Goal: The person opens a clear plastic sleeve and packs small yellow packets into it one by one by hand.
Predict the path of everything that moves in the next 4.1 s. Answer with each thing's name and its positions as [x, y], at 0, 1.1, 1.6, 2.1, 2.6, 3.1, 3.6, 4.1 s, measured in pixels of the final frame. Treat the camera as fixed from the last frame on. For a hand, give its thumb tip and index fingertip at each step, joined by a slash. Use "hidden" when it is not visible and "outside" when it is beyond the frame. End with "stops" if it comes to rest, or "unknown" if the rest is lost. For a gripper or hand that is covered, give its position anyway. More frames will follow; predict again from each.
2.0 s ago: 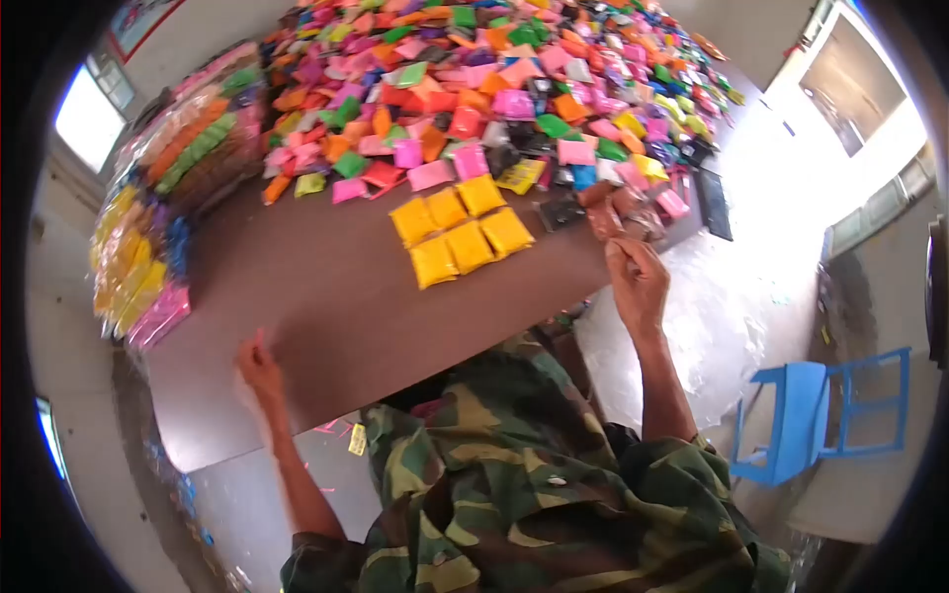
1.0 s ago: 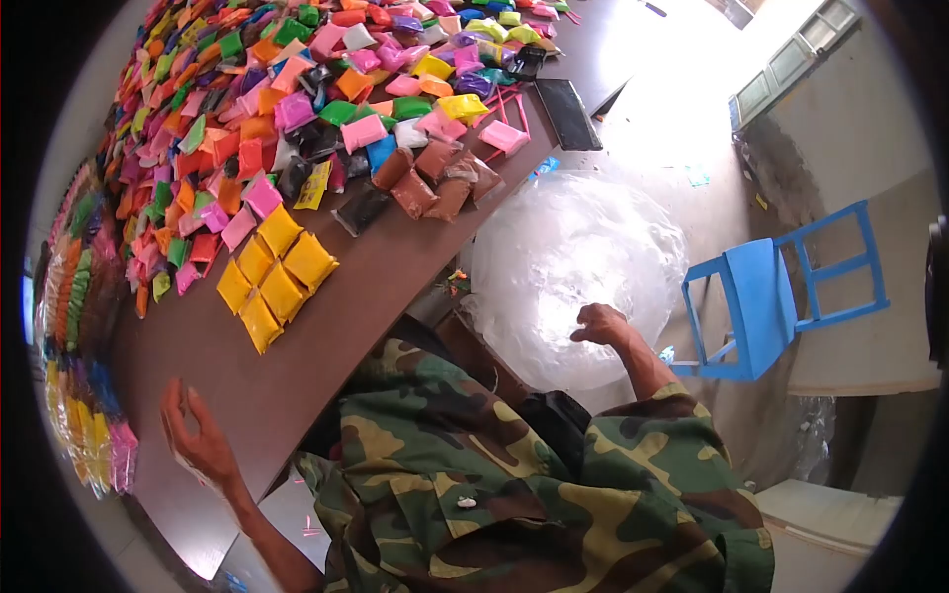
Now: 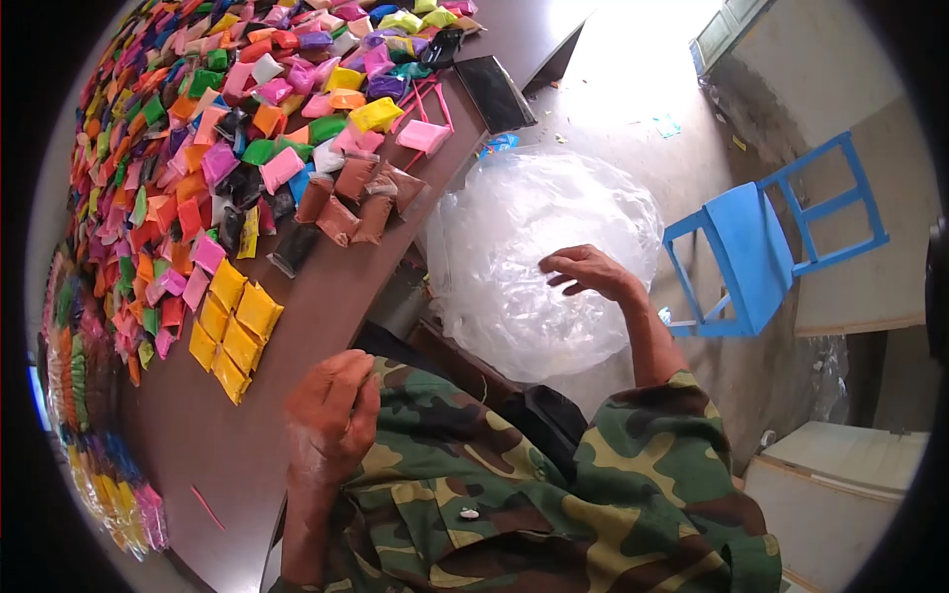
clear plastic sleeve: hidden [537, 248] [534, 258] [467, 271] [497, 272] [502, 287] [489, 314] [490, 295]
left hand: [366, 378]/[364, 362] [509, 346]/[512, 317] [554, 306]/[542, 256] [449, 247]/[446, 245] [453, 269]/[429, 301] [442, 294]/[421, 334] [410, 345]/[407, 393] [435, 373]/[372, 283]
right hand: [550, 260]/[542, 267] [544, 229]/[551, 238] [526, 232]/[534, 247] [491, 335]/[484, 282] [560, 258]/[537, 239] [572, 264]/[557, 241] [580, 247]/[565, 220] [566, 261]/[549, 244]

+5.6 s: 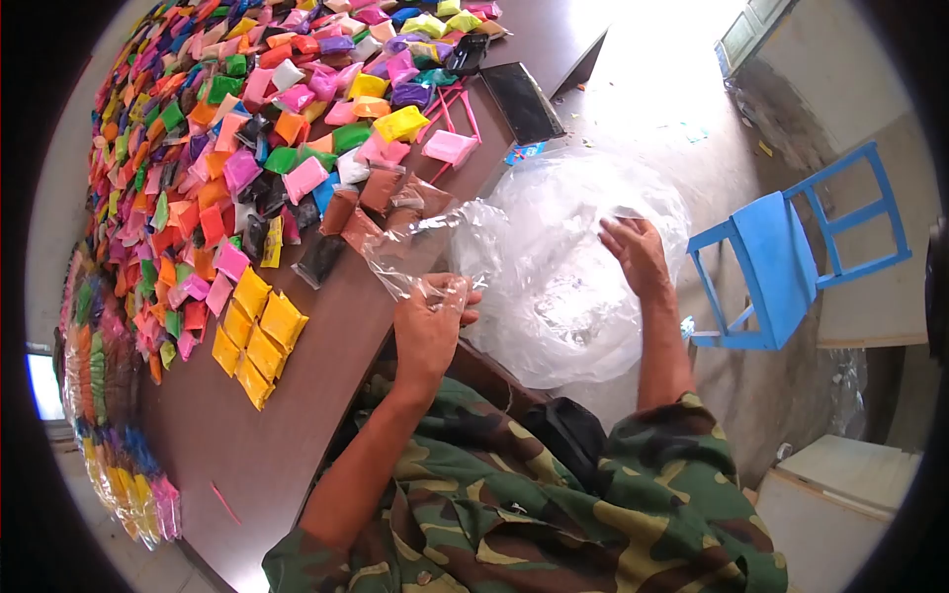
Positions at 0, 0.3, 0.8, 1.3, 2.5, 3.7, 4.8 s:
clear plastic sleeve: [437, 249] [446, 234] [450, 254] [475, 283] [305, 349] [315, 349] [293, 359]
black waist bag: [564, 434] [564, 434] [564, 434] [564, 434] [564, 434] [564, 434] [572, 453]
left hand: [463, 282]/[463, 284] [485, 259]/[481, 263] [494, 273]/[492, 282] [477, 292]/[478, 300] [309, 389]/[305, 389] [313, 397]/[304, 392] [293, 409]/[283, 403]
right hand: [614, 223]/[616, 208] [584, 203]/[587, 209] [495, 246]/[545, 202] [597, 221]/[599, 214] [589, 280]/[636, 267] [601, 319]/[619, 287] [534, 445]/[558, 409]

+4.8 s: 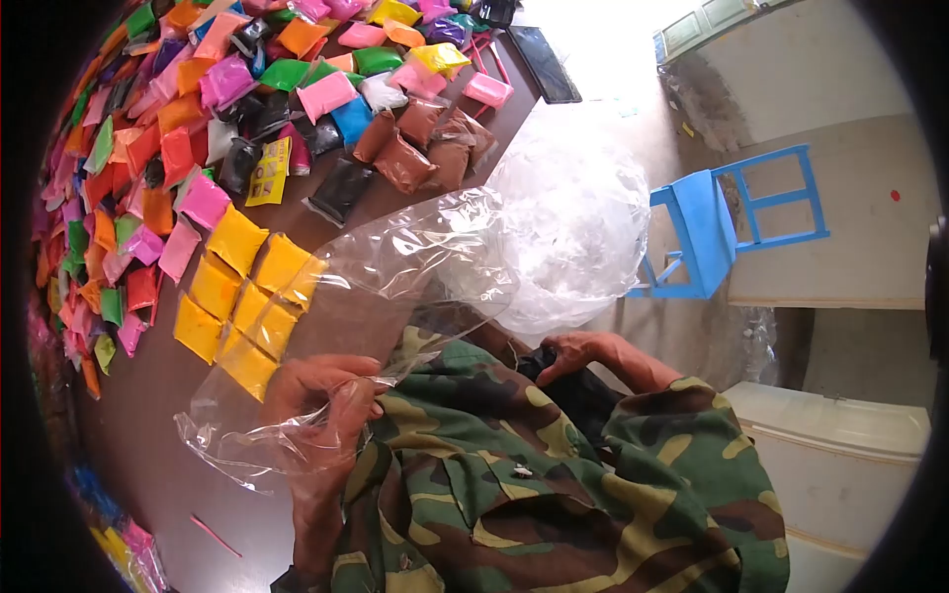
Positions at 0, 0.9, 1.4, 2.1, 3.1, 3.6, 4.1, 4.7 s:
clear plastic sleeve: [353, 314] [386, 324] [413, 321] [494, 206] [505, 155] [540, 189] [438, 223] [459, 218]
black waist bag: [571, 388] [572, 398] [572, 405] [568, 404] [568, 404] [568, 404] [571, 413] [559, 405]
left hand: [364, 383]/[343, 379] [390, 378]/[376, 379] [416, 382]/[397, 376] [476, 286]/[452, 281] [495, 178]/[479, 172] [525, 290]/[519, 286] [595, 391]/[627, 371] [587, 398]/[603, 392]
right hand: [539, 384]/[544, 351] [545, 374]/[568, 367] [542, 381]/[569, 367] [448, 240]/[452, 246] [551, 204]/[496, 178] [548, 219]/[533, 208] [468, 234]/[440, 234] [488, 236]/[465, 234]

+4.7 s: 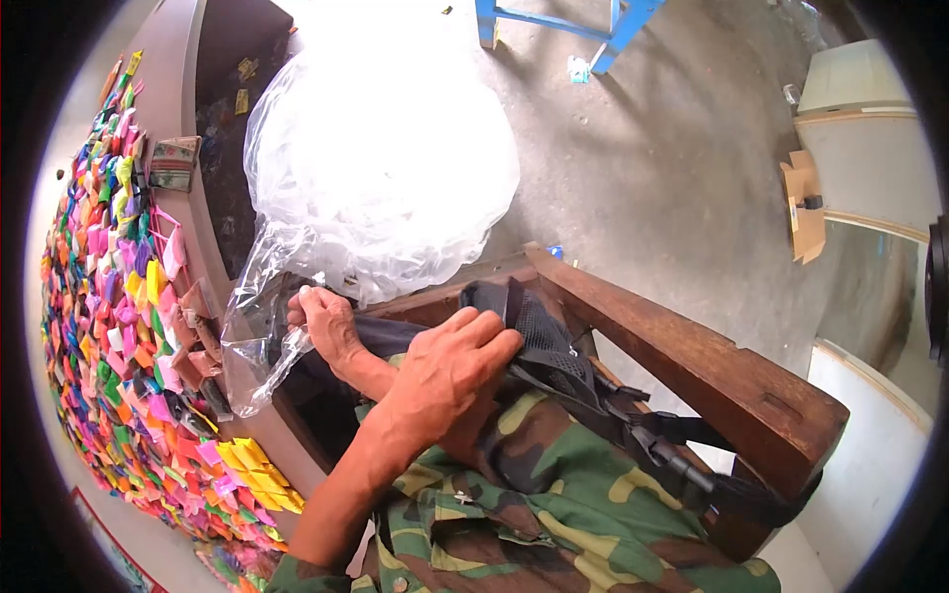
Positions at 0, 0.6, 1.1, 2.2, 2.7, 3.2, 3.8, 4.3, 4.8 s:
clear plastic sleeve: [267, 319] [264, 320] [267, 326] [270, 329] [266, 328] [265, 325] [271, 325] [248, 342] [197, 417]
black waist bag: [534, 341] [562, 408] [548, 422] [559, 379] [543, 356] [547, 348] [539, 317] [526, 321] [526, 321]
left hand: [488, 373]/[512, 345] [528, 516]/[543, 486] [575, 589]/[567, 574] [507, 455]/[528, 410] [496, 402]/[517, 378] [500, 385]/[504, 373] [506, 363]/[521, 303] [306, 440]/[276, 428] [268, 500]/[237, 491]
right hand: [303, 287]/[292, 308] [294, 295]/[289, 314] [296, 298]/[292, 319] [293, 302]/[293, 322] [292, 300]/[294, 322] [295, 299]/[292, 319] [296, 298]/[294, 317] [281, 312]/[277, 329] [223, 429]/[223, 427]

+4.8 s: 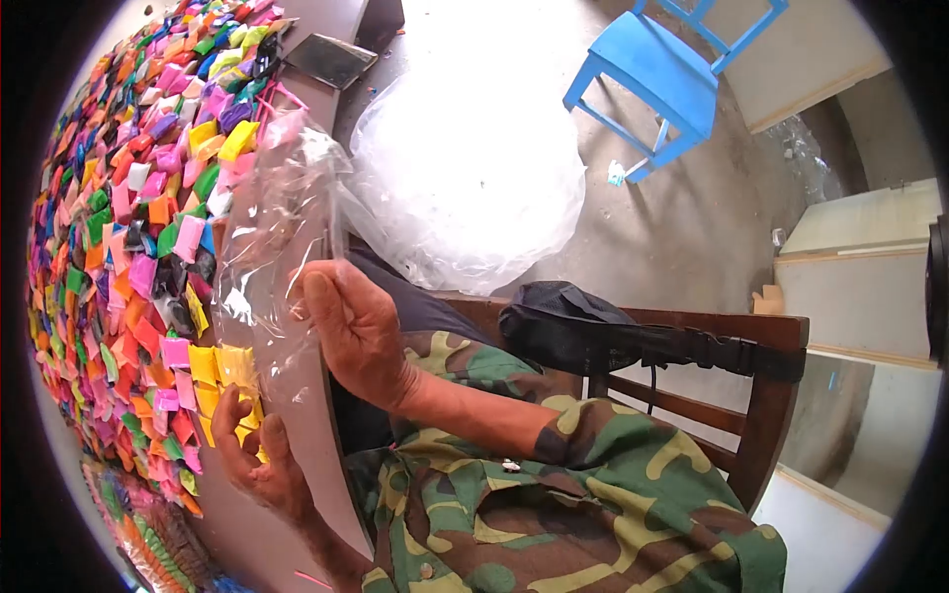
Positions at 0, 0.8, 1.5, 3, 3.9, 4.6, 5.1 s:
clear plastic sleeve: [279, 259] [182, 466] [198, 500] [244, 530] [216, 526] [222, 510] [229, 496]
left hand: [271, 412]/[228, 389] [244, 534]/[230, 533] [297, 569]/[273, 565] [231, 533]/[208, 523] [219, 538]/[203, 540] [229, 544]/[223, 544] [243, 537]/[241, 541]
right hand: [312, 284]/[298, 288] [182, 440]/[183, 440] [162, 457]/[167, 456] [215, 511]/[204, 517] [232, 577]/[209, 549] [199, 511]/[215, 517] [202, 504]/[218, 505]

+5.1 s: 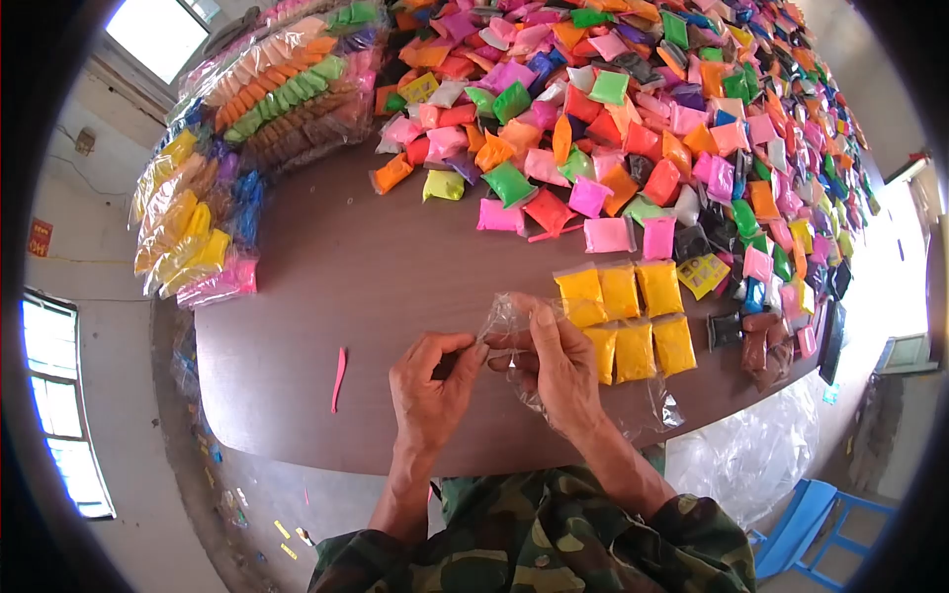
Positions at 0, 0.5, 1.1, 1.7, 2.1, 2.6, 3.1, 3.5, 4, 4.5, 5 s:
clear plastic sleeve: [578, 363] [574, 362] [570, 363] [558, 380] [544, 370] [545, 367] [515, 342] [499, 347] [520, 343] [510, 357] [494, 367]
left hand: [479, 349]/[467, 343] [471, 351]/[461, 349] [481, 350]/[483, 341] [445, 326]/[444, 325] [449, 300]/[447, 291] [440, 331]/[418, 301] [432, 330]/[429, 326] [408, 345]/[405, 333] [488, 414]/[495, 385] [455, 425]/[468, 424] [436, 417]/[445, 416]
right hand: [542, 308]/[509, 303] [505, 359]/[501, 307] [490, 375]/[484, 321] [491, 383]/[479, 335] [488, 405]/[471, 376] [489, 406]/[473, 381] [494, 403]/[502, 390] [547, 409]/[567, 407] [555, 428]/[547, 419] [519, 408]/[530, 406] [510, 418]/[521, 410]

